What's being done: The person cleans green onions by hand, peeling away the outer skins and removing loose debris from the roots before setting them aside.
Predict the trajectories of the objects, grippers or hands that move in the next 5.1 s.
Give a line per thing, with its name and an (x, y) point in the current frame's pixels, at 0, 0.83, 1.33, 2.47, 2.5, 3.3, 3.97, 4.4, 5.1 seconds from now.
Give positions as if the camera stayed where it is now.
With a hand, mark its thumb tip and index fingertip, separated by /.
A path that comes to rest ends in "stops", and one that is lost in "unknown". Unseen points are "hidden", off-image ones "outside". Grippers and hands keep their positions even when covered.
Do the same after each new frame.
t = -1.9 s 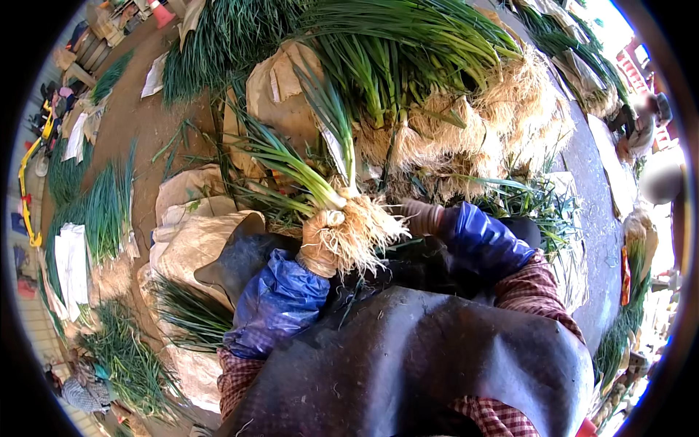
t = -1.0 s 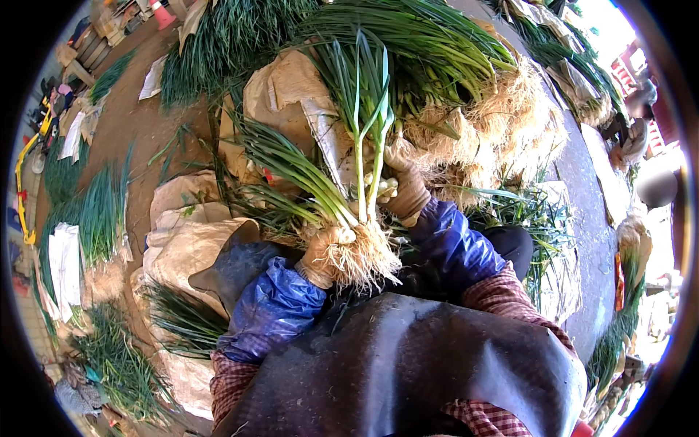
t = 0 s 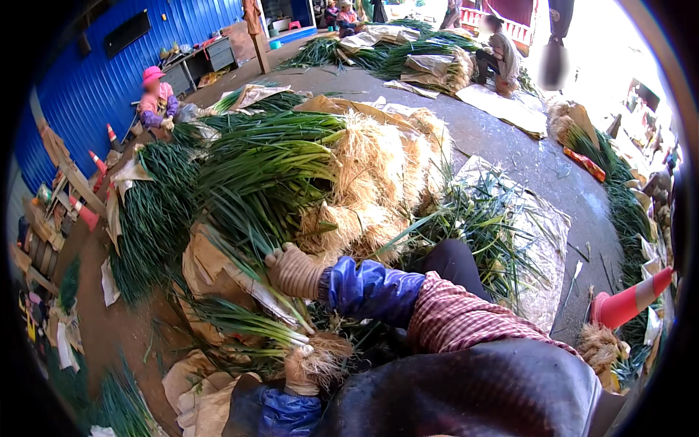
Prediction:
bunch of green onions: (286, 331) (283, 328) (262, 341) (287, 326) (287, 326) (284, 328) (297, 331) (286, 332) (286, 330)
left hand: (305, 350)/(310, 336) (292, 345)/(304, 329) (269, 360)/(278, 325) (301, 342)/(301, 333) (300, 343)/(301, 334) (294, 343)/(296, 323) (306, 343)/(310, 335) (292, 341)/(293, 341) (296, 341)/(300, 332)
right hand: (280, 278)/(280, 273) (324, 301)/(325, 312) (310, 283)/(292, 265) (296, 280)/(290, 287) (295, 270)/(290, 282) (337, 325)/(322, 323) (288, 283)/(287, 286) (328, 326)/(313, 321) (294, 279)/(291, 279)

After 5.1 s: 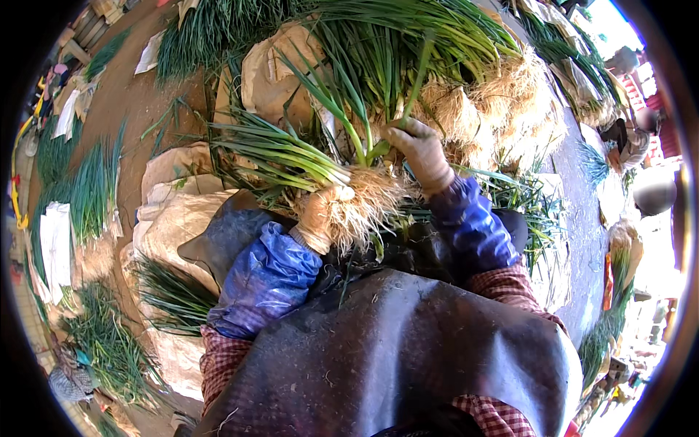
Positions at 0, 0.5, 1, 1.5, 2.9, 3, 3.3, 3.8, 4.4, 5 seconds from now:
bunch of green onions: (339, 173) (342, 177) (344, 180) (345, 181) (331, 172) (330, 175) (327, 168) (312, 174) (286, 174) (297, 178)
left hand: (341, 191)/(351, 185) (358, 196)/(360, 183) (361, 206)/(364, 193) (353, 208)/(362, 198) (337, 200)/(359, 178) (336, 202)/(357, 182) (330, 196)/(356, 172) (316, 207)/(348, 174) (310, 201)/(327, 179) (318, 199)/(338, 182)
right hand: (389, 131)/(383, 128) (422, 187)/(423, 180) (386, 181)/(381, 178) (379, 164)/(377, 158) (384, 187)/(380, 185) (383, 203)/(375, 192) (385, 237)/(382, 230) (347, 119)/(340, 111) (338, 127)/(348, 116) (425, 89)/(419, 88)

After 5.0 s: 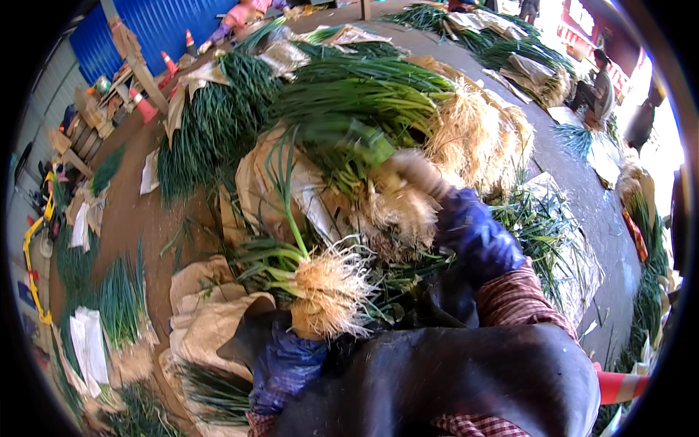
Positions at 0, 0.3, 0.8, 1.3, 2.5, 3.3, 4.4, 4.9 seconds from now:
bunch of green onions: (300, 275) (327, 267) (343, 267) (352, 270) (363, 238) (328, 268) (328, 265) (337, 266)
left hand: (321, 288)/(335, 270) (335, 294)/(351, 270) (359, 292)/(367, 272) (376, 295)/(377, 271) (422, 278)/(422, 254) (349, 283)/(355, 269) (337, 282)/(351, 260) (348, 296)/(362, 266)
right hand: (378, 171)/(373, 171) (379, 222)/(376, 235) (382, 227)/(373, 230) (381, 273)/(370, 265) (407, 203)/(401, 205) (368, 256)/(361, 251) (389, 261)/(392, 261) (418, 196)/(395, 213)

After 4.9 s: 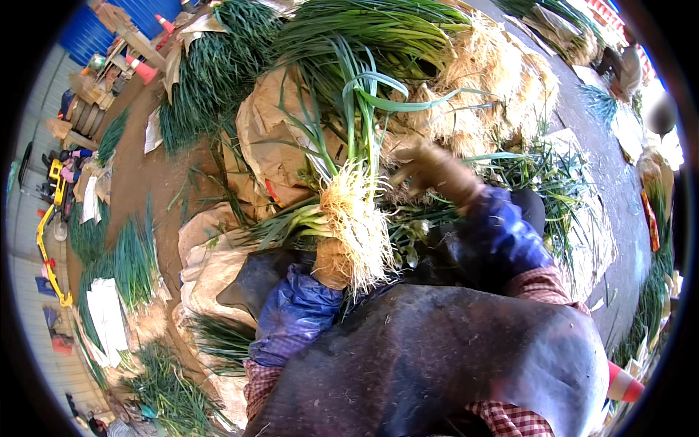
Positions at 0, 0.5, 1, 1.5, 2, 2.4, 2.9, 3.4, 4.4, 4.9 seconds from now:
bunch of green onions: (336, 210) (346, 212) (357, 219) (359, 215) (365, 218) (365, 222) (365, 218) (358, 211) (336, 209) (366, 222)
left hand: (347, 244)/(365, 210) (363, 246)/(375, 215) (379, 252)/(386, 225) (381, 250)/(388, 221) (391, 253)/(393, 219) (391, 262)/(398, 218) (379, 258)/(395, 224) (375, 251)/(387, 223) (350, 238)/(360, 209) (397, 252)/(400, 222)
right hand: (429, 134)/(404, 151) (376, 172)/(362, 176) (391, 208)/(394, 205) (400, 244)/(398, 237) (398, 165)/(400, 170) (425, 182)/(413, 178) (390, 201)/(374, 188) (396, 235)/(393, 227) (423, 259)/(417, 245) (407, 119)/(408, 77)

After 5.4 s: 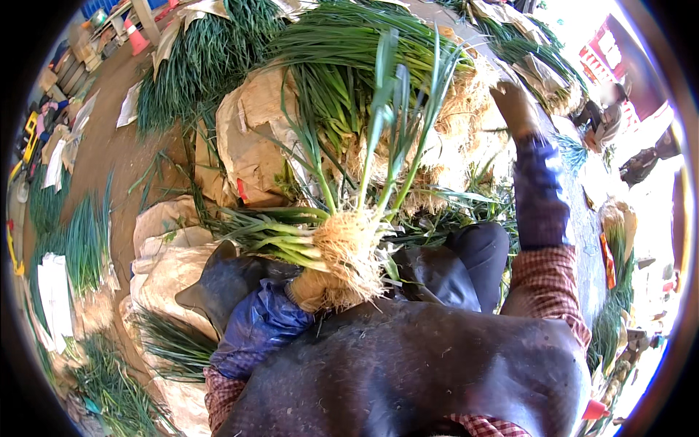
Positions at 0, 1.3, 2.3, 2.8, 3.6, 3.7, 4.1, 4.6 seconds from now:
left hand: (361, 274)/(370, 239) (363, 264)/(371, 237) (356, 266)/(371, 237) (340, 264)/(357, 239) (355, 257)/(368, 241) (355, 257)/(368, 241) (364, 262)/(372, 248) (366, 264)/(375, 251)
right hand: (486, 97)/(492, 88) (391, 222)/(401, 221) (362, 199)/(357, 197) (363, 224)/(362, 212) (378, 234)/(370, 214) (374, 234)/(367, 220) (373, 227)/(363, 224) (376, 229)/(374, 225)

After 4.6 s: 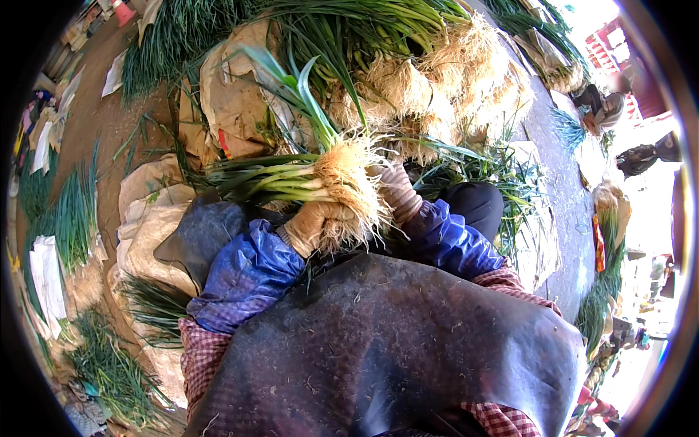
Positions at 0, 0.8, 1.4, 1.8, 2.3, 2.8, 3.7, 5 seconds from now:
bunch of green onions: (322, 175) (308, 172) (305, 171) (318, 184) (319, 182) (334, 153) (325, 188) (301, 63)
left hand: (349, 212)/(358, 199) (337, 199)/(344, 185) (333, 201)/(341, 182) (368, 219)/(372, 193) (356, 200)/(370, 190) (348, 208)/(360, 154) (379, 223)/(380, 202) (247, 32)/(314, 16)
right hand: (361, 179)/(359, 173) (356, 179)/(354, 169) (380, 144)/(376, 145) (351, 186)/(350, 147) (343, 239)/(324, 189) (399, 168)/(383, 148) (364, 218)/(350, 183) (421, 241)/(351, 220)

